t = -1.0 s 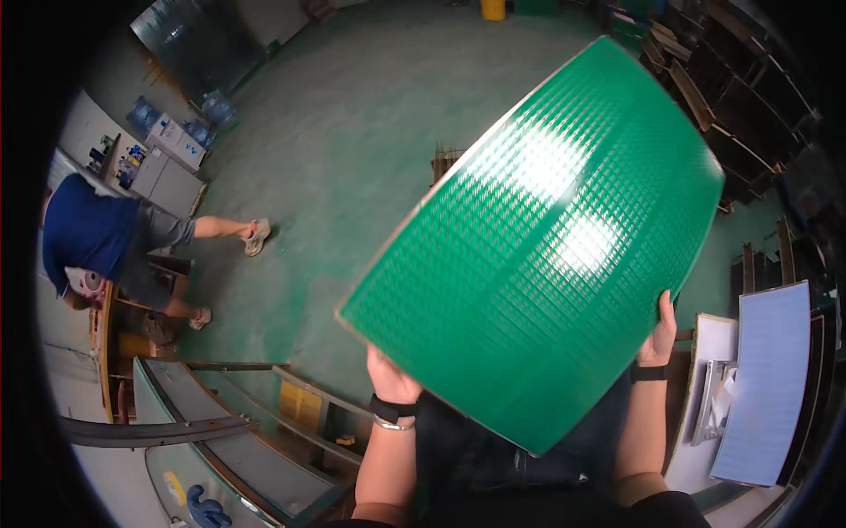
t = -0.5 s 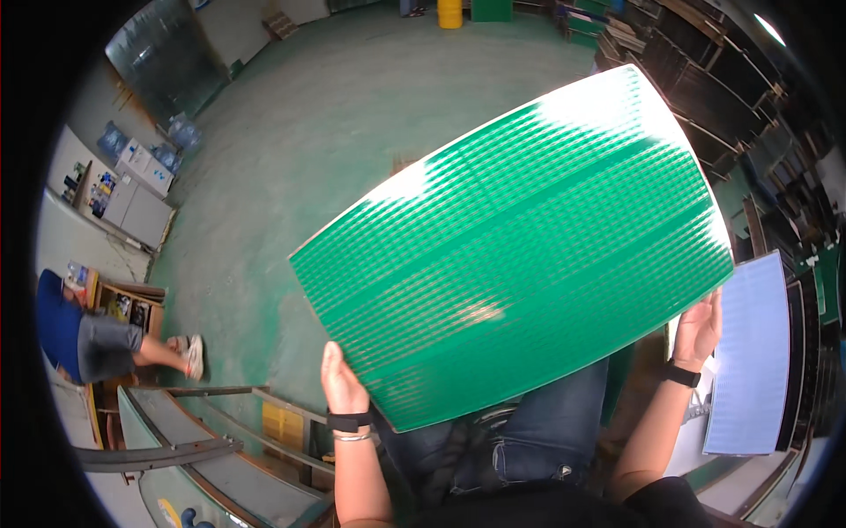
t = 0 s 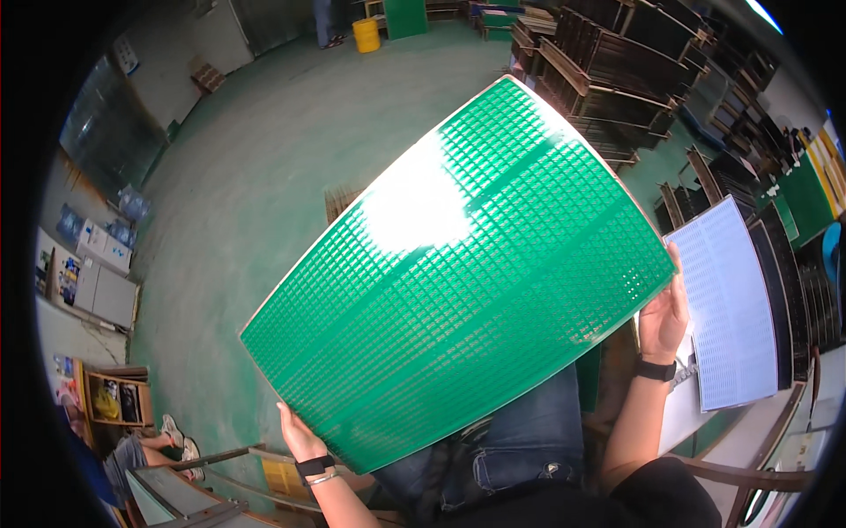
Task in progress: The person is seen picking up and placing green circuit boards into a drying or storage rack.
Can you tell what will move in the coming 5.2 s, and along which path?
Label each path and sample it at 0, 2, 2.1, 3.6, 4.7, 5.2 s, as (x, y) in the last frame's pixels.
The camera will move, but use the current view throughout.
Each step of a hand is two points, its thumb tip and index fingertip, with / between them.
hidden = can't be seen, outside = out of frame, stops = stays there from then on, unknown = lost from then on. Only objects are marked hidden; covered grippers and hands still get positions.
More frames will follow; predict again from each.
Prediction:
green circuit board: (465, 277) (453, 281) (450, 281) (368, 268) hidden hidden
left hand: (277, 403)/(288, 390) (319, 396)/(313, 368) (316, 399)/(311, 372) (312, 396)/(312, 376) (374, 369)/(374, 364) (371, 369)/(374, 363)
right hand: (679, 275)/(670, 244) (663, 277)/(646, 264) (659, 278)/(643, 263) (512, 251)/(490, 237) unknown

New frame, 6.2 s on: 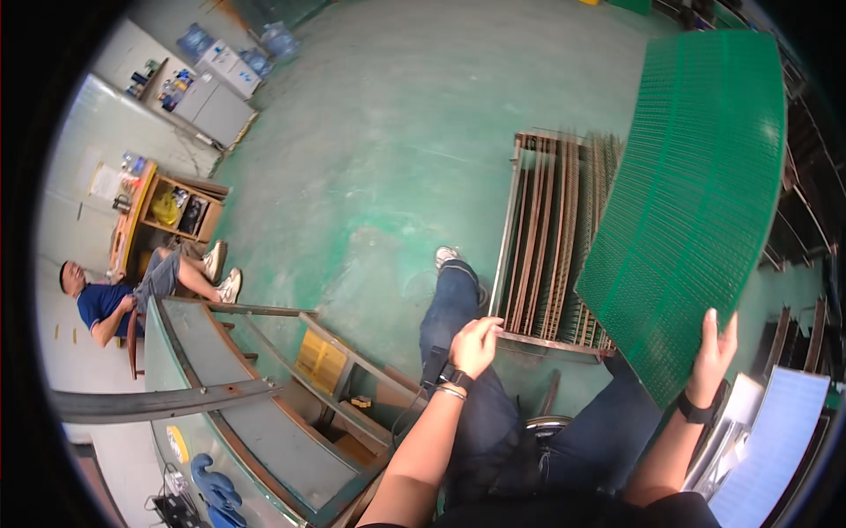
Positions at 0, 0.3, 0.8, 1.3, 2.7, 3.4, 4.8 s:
green circuit board: (687, 205) (633, 223) (611, 231) (595, 225) (597, 229) (586, 233) hidden
left hand: (491, 327)/(499, 319) (488, 327)/(496, 321) (488, 328)/(496, 322) (490, 331)/(497, 325) (498, 330)/(502, 324) (498, 331)/(502, 326) (562, 361)/(592, 350)
right hand: (713, 312)/(717, 292) (647, 298)/(655, 280) (626, 277)/(636, 255) (601, 266)/(612, 240) (602, 261)/(608, 238) (590, 274)/(594, 250) (745, 357)/(746, 330)

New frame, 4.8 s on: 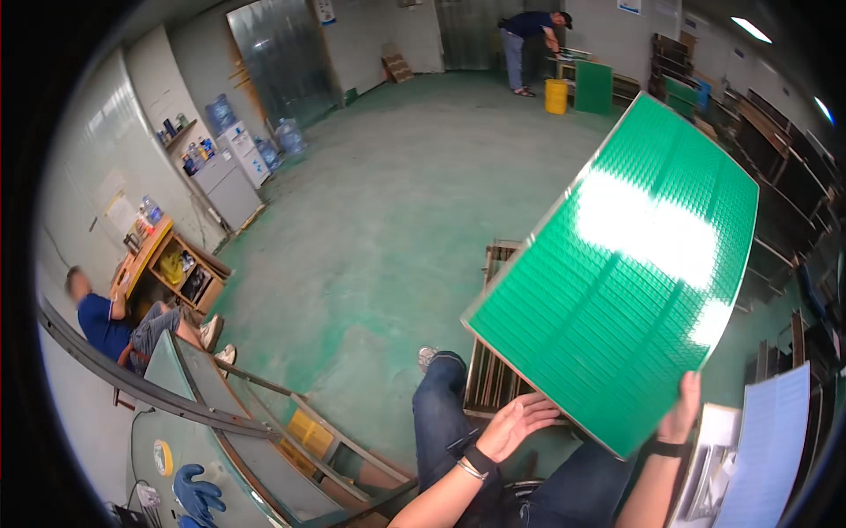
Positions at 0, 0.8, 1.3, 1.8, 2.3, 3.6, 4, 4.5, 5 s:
green circuit board: (632, 271) (594, 344) (614, 351) (583, 370) (570, 414) (577, 359) (570, 351) (581, 346) (601, 317)
left hand: (519, 403)/(546, 397) (411, 387)/(418, 382) (398, 388)/(402, 379) (364, 372)/(376, 367) (409, 379)/(408, 360) (441, 373)/(445, 348) (403, 373)/(400, 354) (380, 384)/(378, 368) (432, 384)/(430, 371)
right hand: (689, 372)/(687, 353) (758, 413)/(759, 387) (758, 416)/(753, 383) (743, 402)/(738, 385) (743, 365)/(741, 347) (719, 413)/(712, 400) (709, 413)/(706, 397) (676, 413)/(680, 386) (599, 421)/(611, 385)

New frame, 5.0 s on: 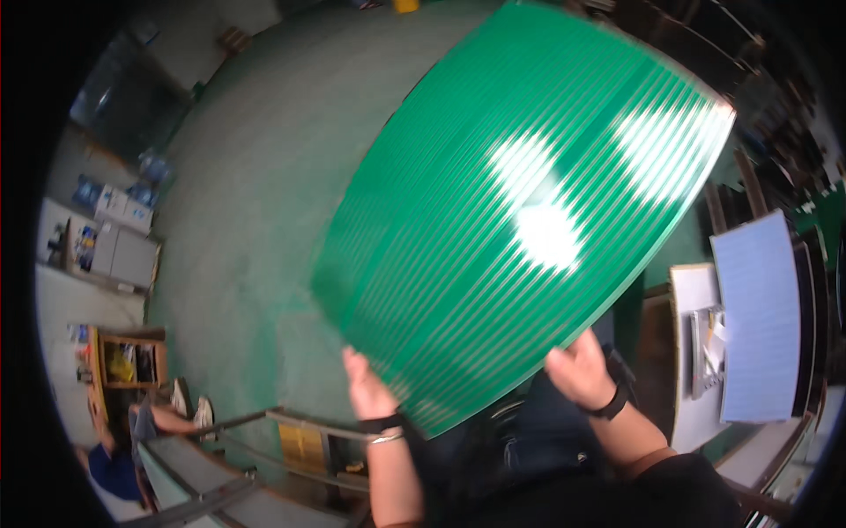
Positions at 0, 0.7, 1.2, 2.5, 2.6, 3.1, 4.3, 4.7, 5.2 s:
green circuit board: (509, 211) (463, 208) (456, 214) hidden hidden hidden hidden hidden hidden
green circuit board: hidden hidden hidden (445, 291) (468, 291) (489, 235) (526, 368) (525, 319) (547, 305)
left hand: (358, 356)/(352, 341) (432, 301)/(436, 295) (460, 298)/(443, 272) (331, 390)/(351, 366) (333, 383)/(361, 362) (347, 375)/(356, 350) (320, 394)/(312, 388) (322, 388)/(322, 376) (337, 387)/(333, 373)
right hand: (548, 353)/(549, 299) (505, 268)/(509, 241) (487, 248)/(486, 216) (578, 243)/(548, 239) (587, 250)/(563, 243) (639, 274)/(624, 251) (703, 239)/(700, 223) (700, 242)/(689, 226) (694, 253)/(678, 233)

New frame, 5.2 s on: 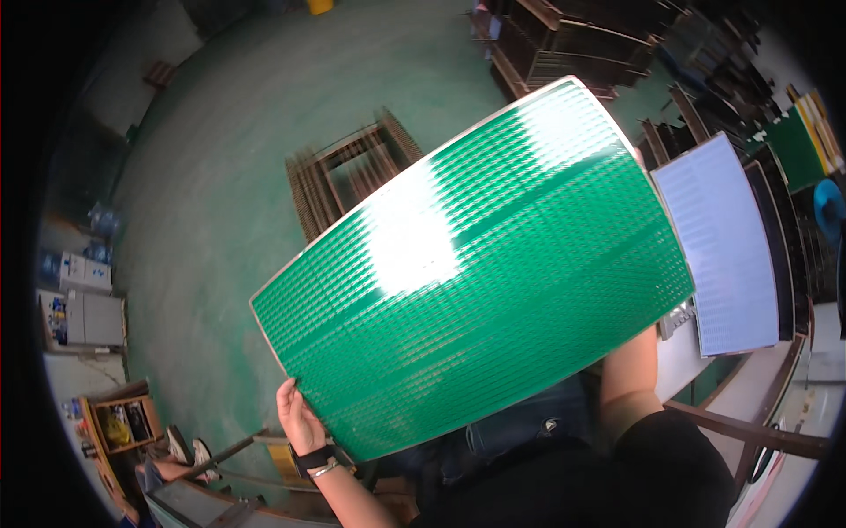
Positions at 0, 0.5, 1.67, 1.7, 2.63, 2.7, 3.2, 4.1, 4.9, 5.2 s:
green circuit board: (476, 271) (473, 269) (374, 203) (374, 202) (369, 202) (369, 206) (379, 214) hidden hidden hidden
left hand: (296, 394)/(290, 380) (308, 386)/(301, 369) (384, 293)/(375, 276) (388, 292)/(378, 273) (390, 295)/(388, 290) (390, 293)/(388, 292) (391, 296)/(389, 292) (273, 390)/(288, 370) (274, 386)/(278, 367) (265, 388)/(273, 374)
right hand: (631, 189)/(607, 171) (615, 208)/(582, 190) (411, 243)/(406, 209) (413, 240)/(408, 207) (401, 226)/(393, 194) (395, 230)/(385, 198) (424, 275)/(414, 259) (527, 213)/(509, 195) (646, 186)/(634, 166) (642, 191)/(629, 177)

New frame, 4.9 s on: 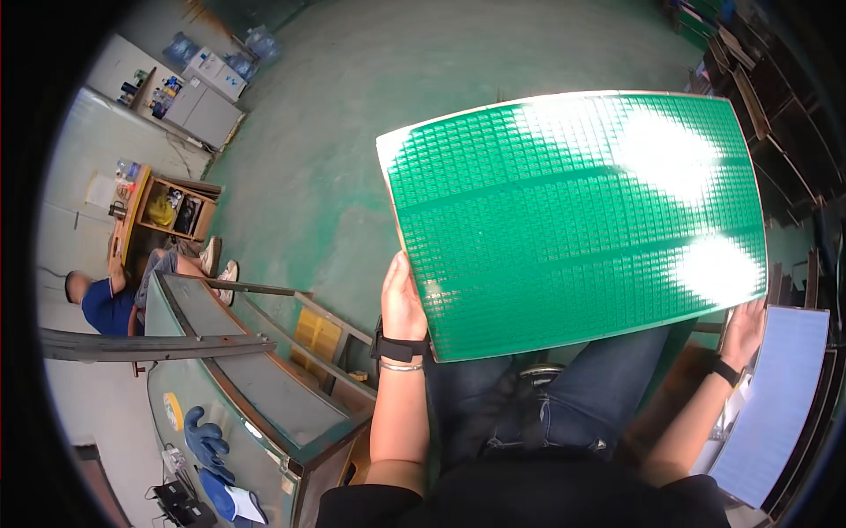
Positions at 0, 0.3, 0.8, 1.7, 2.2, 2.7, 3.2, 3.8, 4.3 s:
green circuit board: (582, 218) (574, 219) (587, 228) (629, 251) (633, 258) (624, 217) (575, 232) (603, 224) (674, 160)
left hand: (404, 254)/(420, 242) (393, 251)/(410, 245) (361, 257)/(373, 250) (391, 254)/(392, 237) (412, 263)/(418, 249) (391, 266)/(393, 249) (420, 262)/(421, 244) (459, 244)/(466, 227) (562, 283)/(567, 274)
right hand: (764, 310)/(764, 289) (758, 313)/(754, 295) (755, 288)/(749, 274) (786, 290)/(768, 265) (763, 314)/(751, 286) (750, 311)/(749, 285) (693, 311)/(688, 294) (721, 305)/(711, 288) (697, 250)/(704, 230)

